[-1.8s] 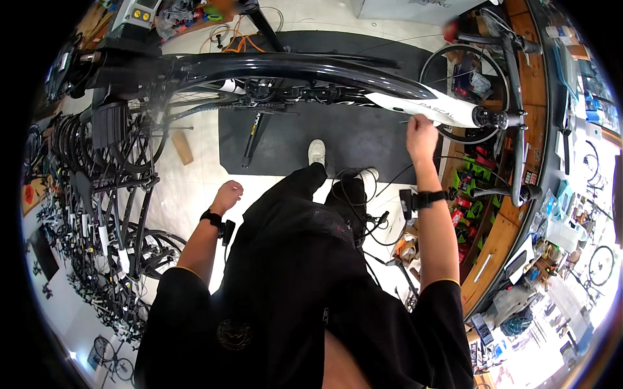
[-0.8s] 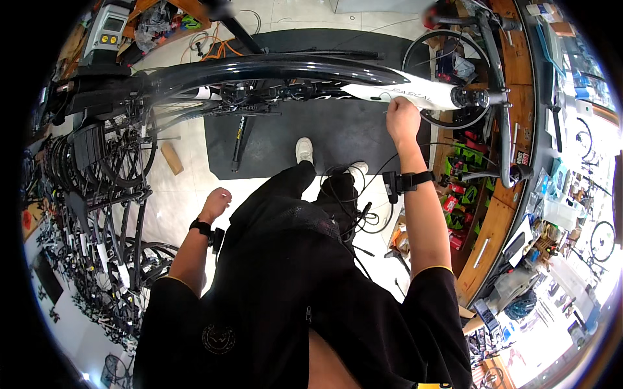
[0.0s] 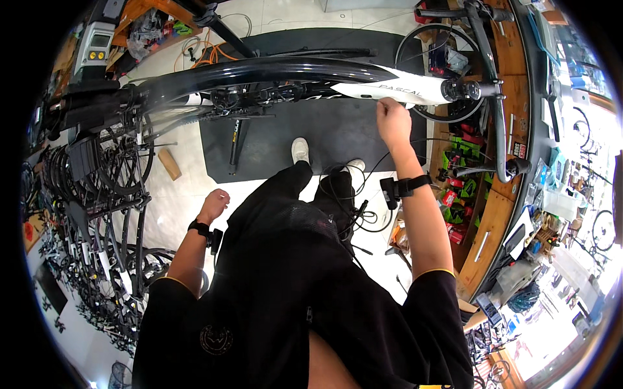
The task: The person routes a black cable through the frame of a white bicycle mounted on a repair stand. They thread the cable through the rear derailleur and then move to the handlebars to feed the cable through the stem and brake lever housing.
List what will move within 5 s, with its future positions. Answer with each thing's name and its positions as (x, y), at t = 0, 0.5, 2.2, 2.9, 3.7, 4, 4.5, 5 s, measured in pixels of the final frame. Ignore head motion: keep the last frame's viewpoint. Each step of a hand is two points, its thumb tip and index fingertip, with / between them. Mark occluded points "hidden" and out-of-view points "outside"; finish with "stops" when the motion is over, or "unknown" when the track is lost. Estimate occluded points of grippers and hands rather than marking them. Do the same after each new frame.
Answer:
long black cable housing: (436, 139) (432, 138) (389, 142) hidden hidden hidden hidden (377, 167)
thin steel inner cable: (380, 100) (377, 108) hidden hidden hidden hidden hidden (365, 141)
left hand: (228, 197)/(227, 197) (229, 200)/(229, 201) (231, 218)/(232, 218) (287, 274)/(287, 274) (296, 282)/(296, 282) (302, 286)/(302, 286) (284, 282)/(283, 282) (263, 236)/(262, 231)
right hand: (379, 103)/(381, 104) (384, 105)/(386, 107) (374, 88)/(378, 89) (378, 88)/(382, 89) (381, 86)/(385, 89) (377, 82)/(378, 88) (377, 102)/(374, 106) (363, 145)/(362, 147)

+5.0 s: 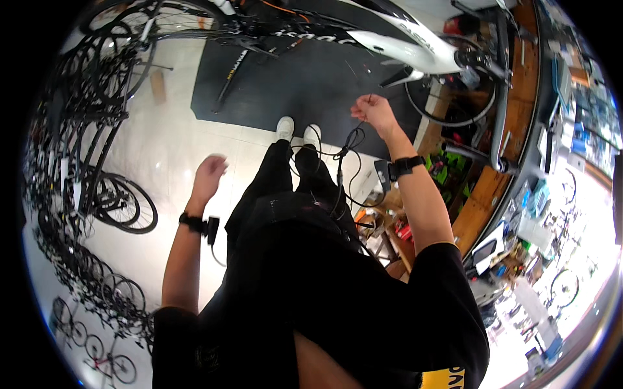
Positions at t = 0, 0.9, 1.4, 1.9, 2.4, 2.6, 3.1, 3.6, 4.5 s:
long black cable housing: (366, 126) (375, 111) (369, 81) (359, 83) (377, 144) (422, 129) (436, 142) (460, 122) (460, 119)
thin steel inner cable: (362, 97) (354, 112) (349, 84) (340, 68) (351, 73) (381, 86) (424, 102) (412, 91) (413, 80)
left hand: (225, 165)/(226, 162) (352, 101)/(355, 104) (350, 77)/(351, 86) (338, 57)/(341, 66) (347, 67)/(351, 73) (380, 79)/(381, 84) (389, 63)/(395, 69) (381, 62)/(388, 67) (391, 60)/(395, 66)
right hand: (359, 100)/(357, 102) (351, 138)/(351, 135) (355, 114)/(351, 96) (324, 119)/(324, 104) (317, 133)/(323, 133) (372, 155)/(367, 154) (458, 162)/(454, 153) (437, 123)/(433, 117) (434, 108)/(430, 99)

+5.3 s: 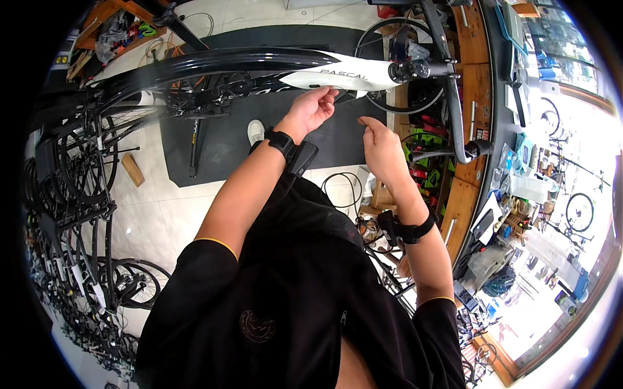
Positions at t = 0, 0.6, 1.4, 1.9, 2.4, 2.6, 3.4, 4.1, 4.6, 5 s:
long black cable housing: (414, 135) (408, 135) (404, 135) (397, 138) (358, 157) (365, 156) (394, 153) (404, 112) (401, 104) (396, 100)
thin steel inner cable: (346, 102) (331, 94) (336, 89) (329, 93) (322, 89) (323, 90) (328, 91) hidden hidden hidden
left hand: (325, 85)/(333, 88) (323, 85)/(328, 87) (330, 84)/(336, 89) (326, 90)/(331, 94) (320, 87)/(324, 90) (322, 87)/(325, 90) (330, 91)/(332, 94) (310, 103)/(312, 103) (311, 98)/(315, 99) (323, 90)/(328, 94)
right hand: (371, 128)/(365, 121) (363, 119)/(357, 114) (352, 110)/(348, 110) (346, 104)/(341, 104) (335, 107)/(336, 112) (346, 121)/(346, 126) (349, 109)/(352, 113) (333, 97)/(336, 99) (327, 98)/(329, 95) (365, 114)/(370, 102)

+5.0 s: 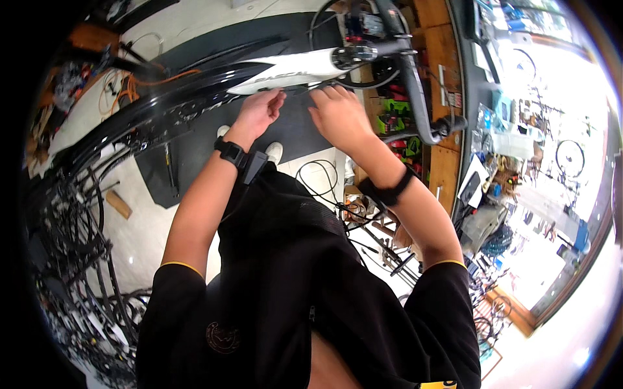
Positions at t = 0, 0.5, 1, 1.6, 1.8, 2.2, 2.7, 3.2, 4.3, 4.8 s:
long black cable housing: (350, 86) (359, 87) (380, 87) (399, 116) (392, 115) (374, 107) (379, 101) (348, 97) hidden hidden
black drop handlebar with brake levers: (404, 45) (394, 48) (396, 63) (397, 70) (392, 60) (393, 58) (397, 49) (403, 51) (387, 45) (387, 45)
left hand: (275, 89)/(281, 92) (292, 88)/(299, 90) (291, 86)/(297, 93) (371, 163)/(367, 163) (378, 155)/(373, 153) (386, 139)/(385, 128) (399, 121)/(395, 115) (209, 232)/(208, 225) (190, 286)/(189, 284) (165, 290)/(165, 286)
right hand: (319, 108)/(321, 95) (392, 118)/(403, 97) (402, 135)/(403, 134) (385, 156)/(385, 151) (376, 146)/(378, 142) (393, 145)/(391, 140) (409, 141)/(422, 121) (416, 135)/(440, 116) (255, 170)/(259, 152) (163, 190)/(165, 176)

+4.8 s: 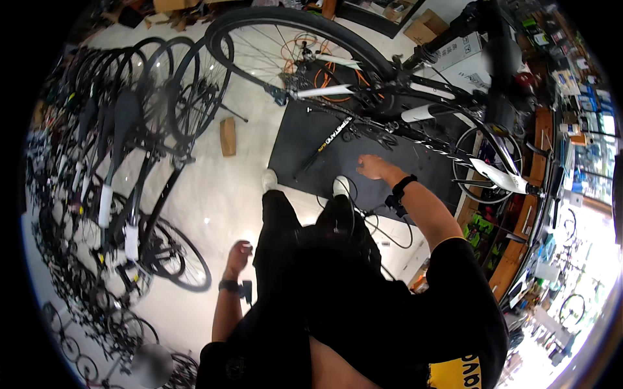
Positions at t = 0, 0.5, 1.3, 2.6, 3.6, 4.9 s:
thin steel inner cable: hidden hidden (247, 173) (294, 118) (295, 113) (282, 105)
left hand: (249, 248)/(249, 244) (208, 263)/(209, 265) (237, 182)/(236, 166) (280, 117)/(282, 118) (254, 104)/(257, 101) (258, 110)/(261, 102)
right hand: (359, 171)/(362, 163) (338, 145)/(348, 138) (253, 171)/(253, 169) (307, 133)/(312, 123) (323, 139)/(328, 131) (296, 109)/(295, 106)

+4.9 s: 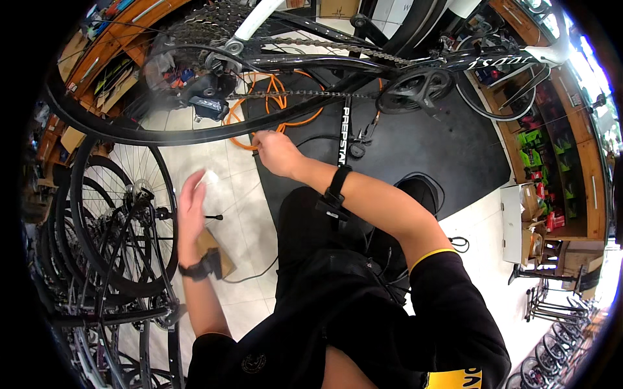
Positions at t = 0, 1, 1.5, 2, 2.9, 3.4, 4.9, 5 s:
thin steel inner cable: (238, 156) (308, 86) (279, 183) (297, 166) (345, 188) (329, 130) (294, 97) (309, 100)
short black cable housing: (190, 46) (190, 46) (190, 46) (190, 46) (190, 46) (190, 46) (254, 92) (265, 101)
left hand: (204, 185)/(204, 171) (283, 96)/(289, 86) (229, 160)/(261, 145) (321, 239)/(321, 245) (338, 219)/(343, 220) (325, 184)/(326, 176) (269, 103)/(274, 106) (273, 111)/(278, 110)
right hand: (263, 147)/(259, 143) (325, 95)/(323, 81) (308, 230)/(309, 226) (304, 145)/(294, 159) (354, 136)/(336, 139) (315, 87)/(304, 95) (301, 90)/(291, 96) (320, 98)/(310, 103)

